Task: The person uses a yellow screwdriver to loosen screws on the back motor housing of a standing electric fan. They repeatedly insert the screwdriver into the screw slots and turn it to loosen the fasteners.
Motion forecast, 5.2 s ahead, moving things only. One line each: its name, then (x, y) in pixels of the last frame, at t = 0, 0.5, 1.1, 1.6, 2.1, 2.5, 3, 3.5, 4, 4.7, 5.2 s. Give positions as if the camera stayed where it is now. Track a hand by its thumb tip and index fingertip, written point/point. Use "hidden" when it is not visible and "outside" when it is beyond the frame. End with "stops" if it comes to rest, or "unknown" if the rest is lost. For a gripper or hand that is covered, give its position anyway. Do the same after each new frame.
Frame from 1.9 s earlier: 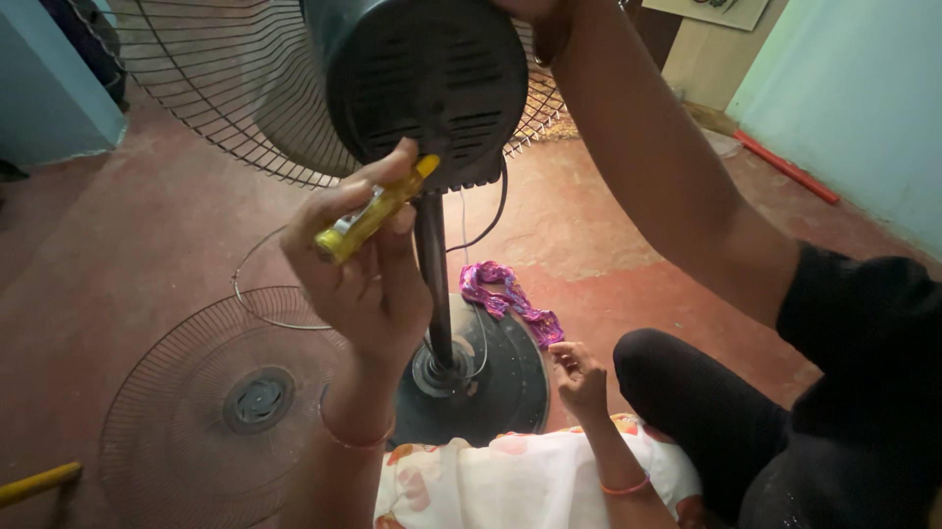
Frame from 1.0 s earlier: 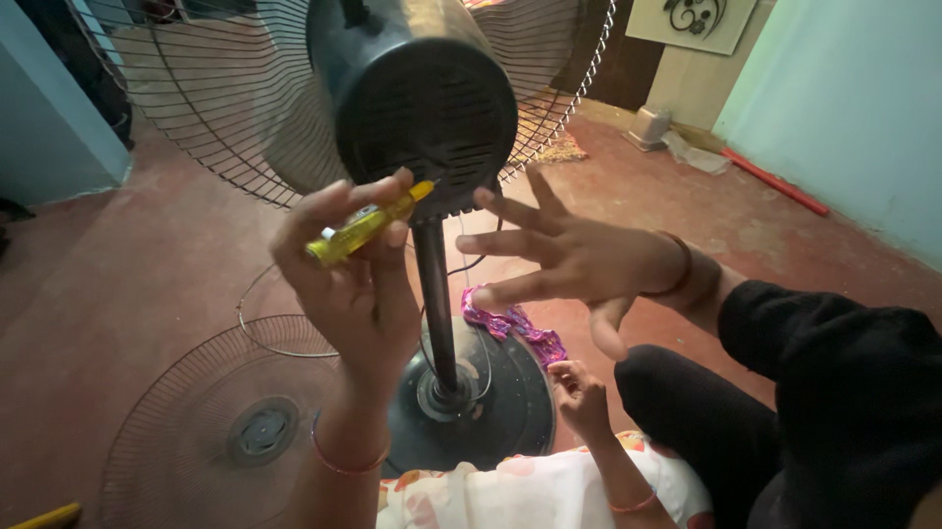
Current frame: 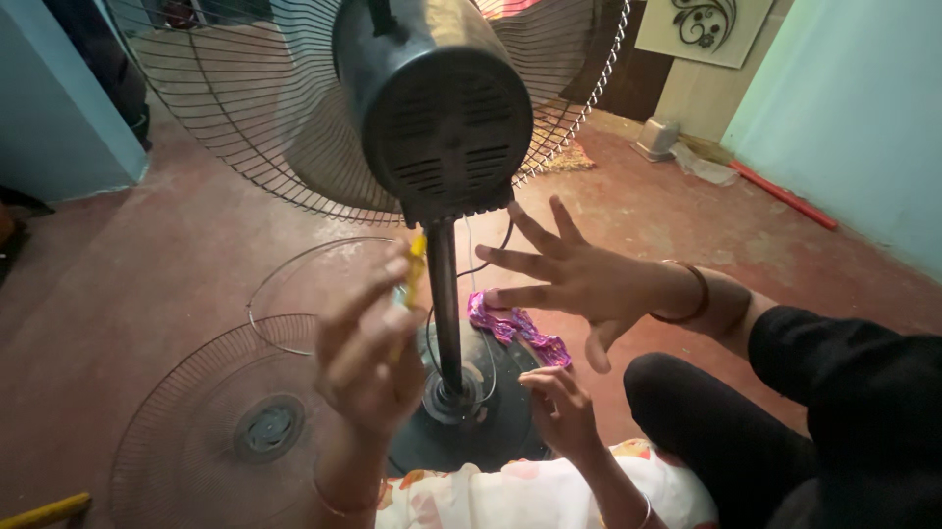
yellow screwdriver: (411, 279) (476, 327) (528, 276) (544, 190) (569, 108) (578, 84) (568, 96) stops
left hand: (411, 312)/(412, 302) (492, 389)/(499, 390) (406, 159)/(375, 97) (416, 53)/(436, 33) (401, 47)/(429, 30) (393, 45)/(426, 27) (386, 41)/(420, 18) (392, 38)/(426, 21) stops
right hand: (605, 365)/(495, 298) (481, 392)/(489, 354) (513, 271)/(528, 251) (521, 192)/(543, 159) (551, 108)/(553, 92) (567, 79)/(557, 82) (544, 95)/(549, 91) (557, 88)/(552, 85) (551, 99)/(546, 97) (552, 103)/(541, 86) (550, 106)/(540, 87)

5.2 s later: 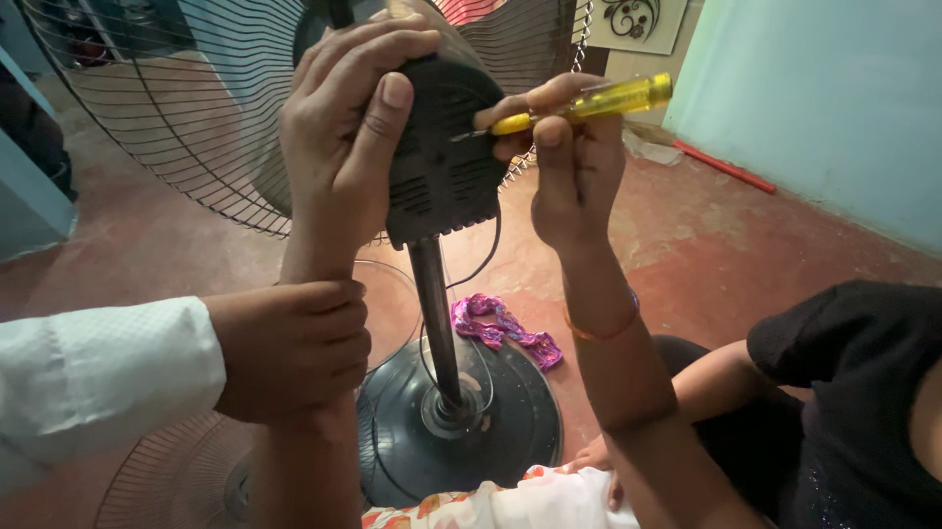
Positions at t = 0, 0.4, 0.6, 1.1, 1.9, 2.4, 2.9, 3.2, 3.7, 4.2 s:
yellow screwdriver: (567, 112) (578, 115) (571, 121) (569, 106) (583, 108) (576, 112) (566, 148) (568, 147) (554, 178) (519, 209)
left hand: (405, 75)/(421, 50) (404, 78)/(425, 40) (398, 80)/(426, 42) (393, 82)/(425, 40) (410, 101)/(422, 53) (406, 95)/(425, 61) (395, 87)/(435, 30) (383, 116)/(429, 30) (367, 150)/(428, 26) (396, 169)/(426, 25)
right hand: (554, 124)/(537, 105) (557, 124)/(550, 105) (544, 128)/(548, 106) (551, 116)/(541, 103) (554, 105)/(568, 94) (563, 114)/(566, 97) (537, 154)/(547, 131) (553, 157)/(561, 124) (523, 181)/(547, 152) (483, 196)/(500, 182)

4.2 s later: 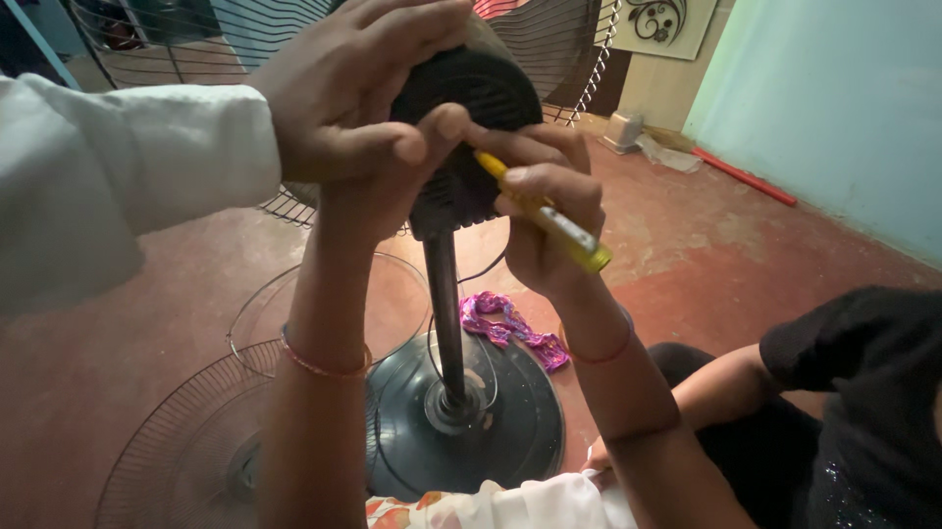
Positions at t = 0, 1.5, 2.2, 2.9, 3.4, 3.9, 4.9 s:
yellow screwdriver: (533, 203) (558, 256) (574, 251) (544, 264) (583, 207) (544, 256) (549, 251)
left hand: (412, 156)/(448, 14) (442, 142)/(429, 54) (439, 131)/(424, 74) (448, 132)/(384, 118) (446, 126)/(380, 115) (421, 101)/(400, 94) (389, 94)/(398, 75)
right hand: (498, 188)/(515, 175) (535, 249)/(552, 235) (552, 245)/(575, 232) (518, 243)/(547, 230) (563, 197)/(571, 183) (525, 250)/(549, 243) (520, 236)/(539, 223)

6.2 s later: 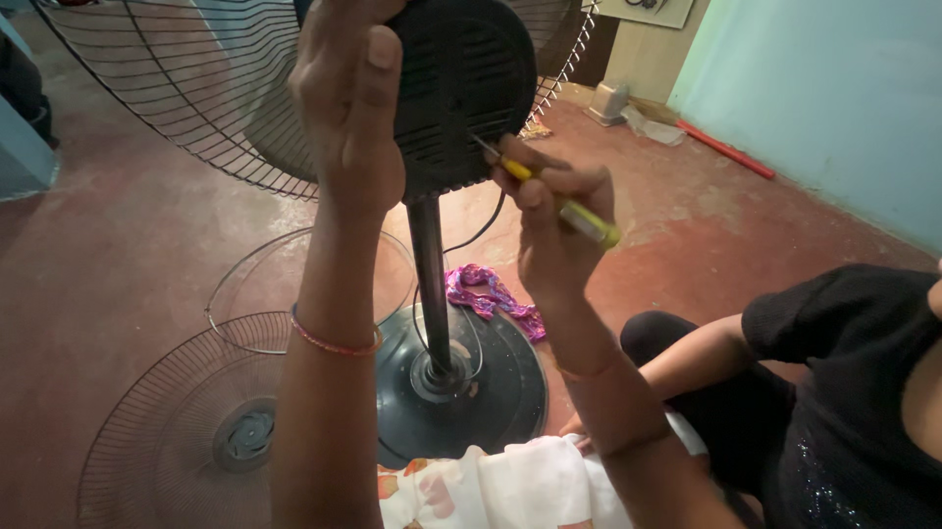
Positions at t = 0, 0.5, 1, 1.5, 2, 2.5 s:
yellow screwdriver: (551, 194) (572, 132) (572, 146) (590, 199) (532, 224) (481, 271)
left hand: (376, 44)/outside (371, 42)/outside (375, 41)/(395, 33) (374, 43)/(396, 7) (374, 33)/(429, 24) (371, 36)/(411, 10)
right hand: (533, 187)/(547, 174) (569, 126)/(556, 115) (575, 136)/(562, 124) (581, 195)/(590, 182) (507, 216)/(535, 201) (455, 242)/(467, 233)

